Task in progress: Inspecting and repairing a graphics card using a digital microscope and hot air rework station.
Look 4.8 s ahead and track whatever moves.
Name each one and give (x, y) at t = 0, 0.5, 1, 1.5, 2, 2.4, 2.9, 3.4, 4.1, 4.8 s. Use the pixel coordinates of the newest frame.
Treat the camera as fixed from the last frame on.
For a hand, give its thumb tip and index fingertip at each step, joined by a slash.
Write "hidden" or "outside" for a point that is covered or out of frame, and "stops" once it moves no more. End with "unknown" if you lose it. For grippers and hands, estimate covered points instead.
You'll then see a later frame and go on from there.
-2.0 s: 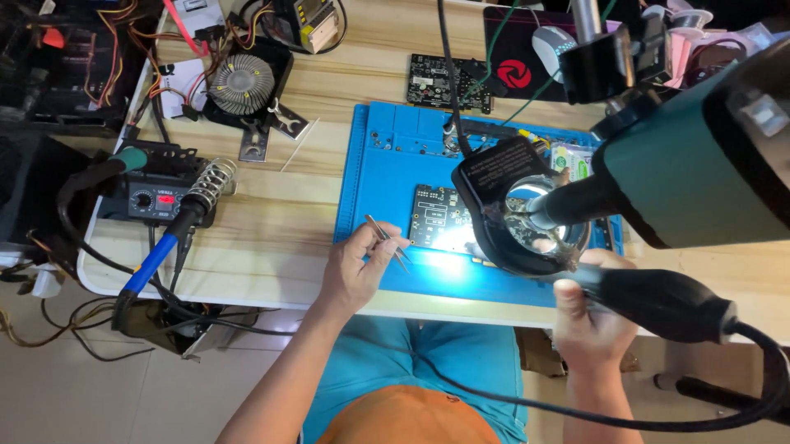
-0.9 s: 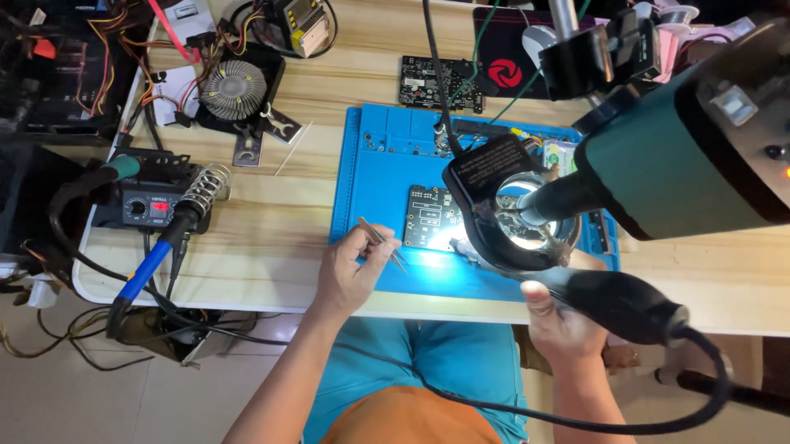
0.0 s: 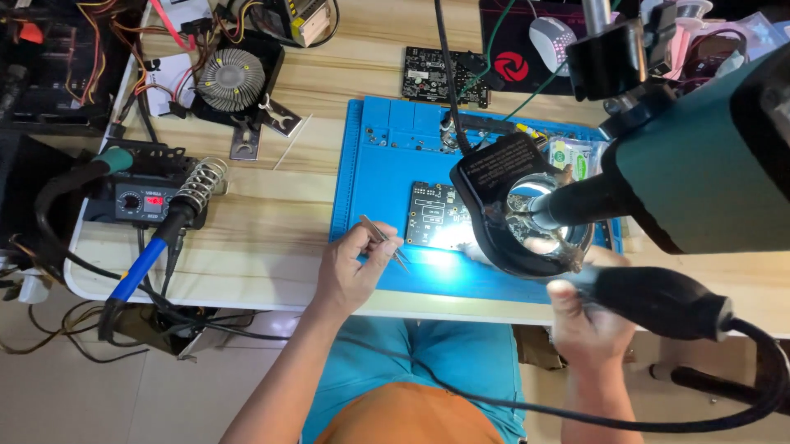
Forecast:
metal tweezers: (384, 242) (385, 246) (382, 241) (382, 239) (384, 240) (384, 243) (383, 242) (371, 241) (371, 239) (366, 235)
black hot air gun: (617, 291) (608, 288) (596, 285) (572, 281) (578, 286) (589, 287) (588, 277) (607, 260) (595, 303) (624, 288)
left hand: (393, 245)/(395, 238) (393, 244)/(395, 240) (388, 242)/(396, 238) (390, 243)/(390, 232) (394, 243)/(391, 236) (393, 239)/(392, 234) (377, 236)/(389, 230) (362, 231)/(381, 231) (365, 224)/(377, 221) (357, 222)/(367, 222)
right hand: (557, 278)/(574, 289) (552, 279)/(564, 281) (548, 277)/(561, 287) (523, 282)/(536, 280) (526, 279)/(552, 251) (521, 272)/(555, 257) (538, 267)/(566, 234) (557, 241)/(578, 231) (545, 300)/(538, 262) (574, 282)/(593, 254)

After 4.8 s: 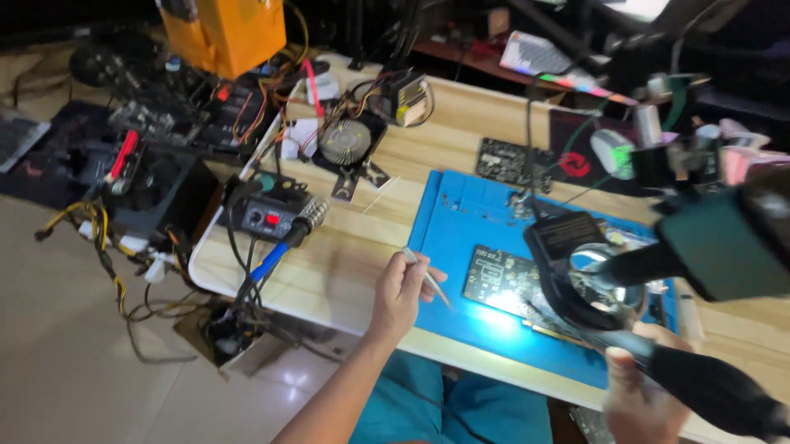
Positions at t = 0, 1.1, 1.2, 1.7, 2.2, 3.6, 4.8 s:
black hot air gun: (667, 366) (672, 362) (661, 362) (661, 364) (660, 363) (641, 364) (648, 362)
left hand: (422, 264)/(429, 267) (441, 286)/(438, 274) stops
right hand: (617, 352)/(637, 331) (618, 341)/(629, 358) (603, 337)/(607, 331) (595, 344)/(633, 325) (603, 353)/(641, 330) (586, 347)/(603, 334) (591, 342)/(605, 353)

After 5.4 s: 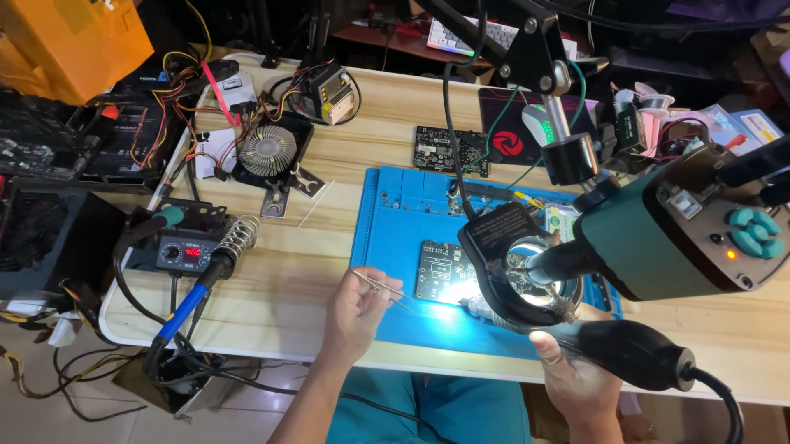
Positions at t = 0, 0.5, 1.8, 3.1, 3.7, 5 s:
metal tweezers: (380, 287) (380, 287) (406, 295) stops
left hand: (387, 289)/(385, 280) (385, 289)/(385, 279) (406, 291)/(402, 279) (410, 294)/(408, 289) stops
right hand: (537, 332)/(554, 328) (540, 330)/(552, 325) (520, 332)/(577, 304) (542, 332)/(579, 334) (527, 333)/(569, 303) (526, 334)/(570, 301)

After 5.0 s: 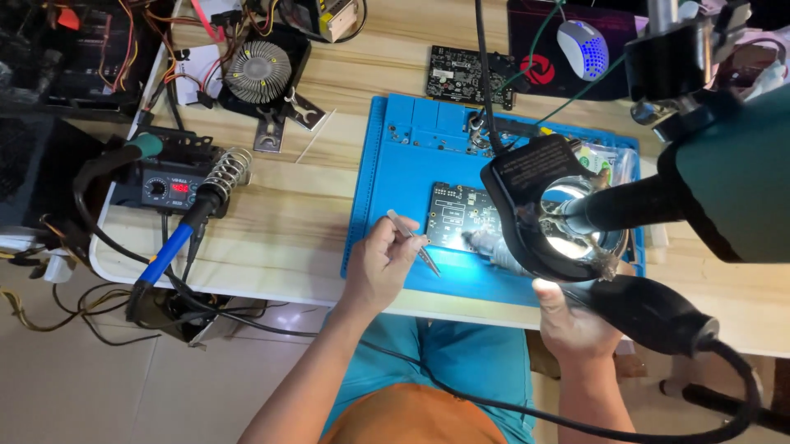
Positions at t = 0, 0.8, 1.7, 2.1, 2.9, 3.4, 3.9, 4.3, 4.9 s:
metal tweezers: (413, 242) (428, 269) (422, 268) (409, 260) (422, 258) (422, 254) stops
black hot air gun: (605, 297) (605, 292) (610, 295) (616, 299) (619, 291) (616, 289) stops
left hand: (417, 241)/(415, 232) (437, 258)/(425, 273) (429, 261)/(434, 253) (409, 248)/(419, 255) (431, 260)/(433, 253) stops
right hand: (546, 286)/(599, 252) (535, 280)/(579, 256) (551, 289)/(604, 257) (558, 289)/(606, 260) (564, 281)/(580, 295) (558, 281)/(576, 250) (556, 282)/(578, 249) (556, 281)/(571, 252) (553, 282)/(572, 254)

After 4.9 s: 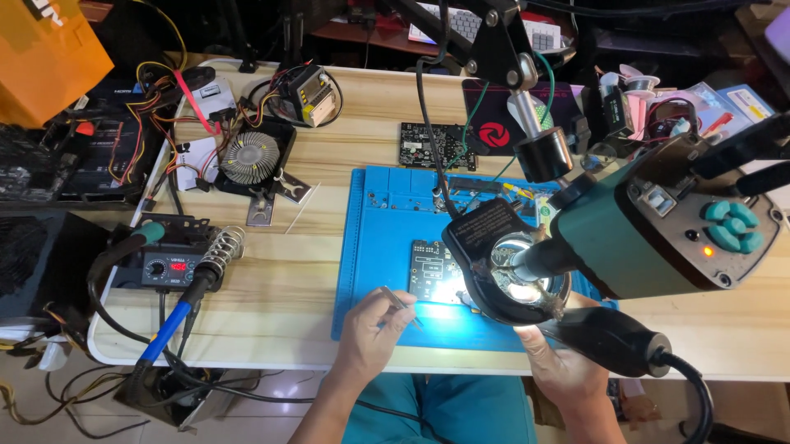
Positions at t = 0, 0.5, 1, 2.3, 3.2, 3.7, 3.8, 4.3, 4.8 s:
right hand: (521, 325)/(535, 297) (521, 325)/(531, 302) (528, 331)/(566, 298) (531, 339)/(578, 303) (524, 337)/(566, 304) (523, 336)/(563, 305) (525, 336)/(567, 307) (525, 335)/(563, 302) (523, 333)/(564, 299)

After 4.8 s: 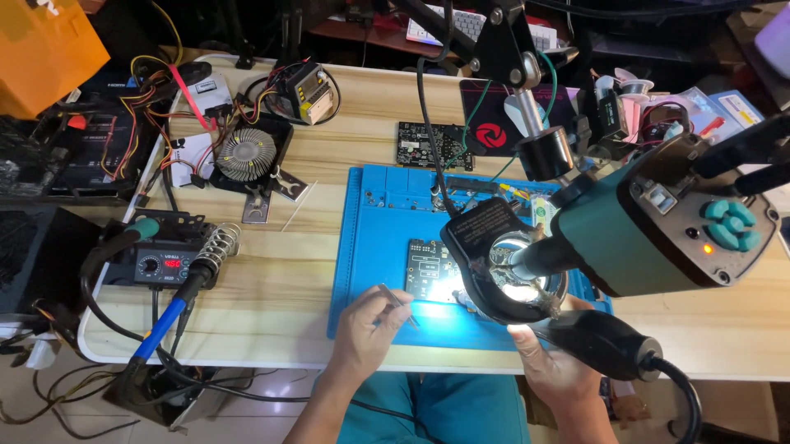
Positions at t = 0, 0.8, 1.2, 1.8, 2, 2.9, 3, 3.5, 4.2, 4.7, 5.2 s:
black hot air gun: (567, 332) (565, 332) (560, 334) (558, 335) (558, 334) (576, 338) (576, 339) (575, 342) (560, 355) (552, 346) (552, 342)
right hand: (518, 330)/(559, 297) (518, 330)/(558, 297) (512, 337)/(558, 304) (509, 337)/(554, 303) (510, 337)/(550, 303) (507, 329)/(568, 300) (505, 331)/(566, 301) (508, 333)/(564, 305) (511, 352)/(571, 317) (509, 346)/(554, 313) (508, 344)/(558, 310)

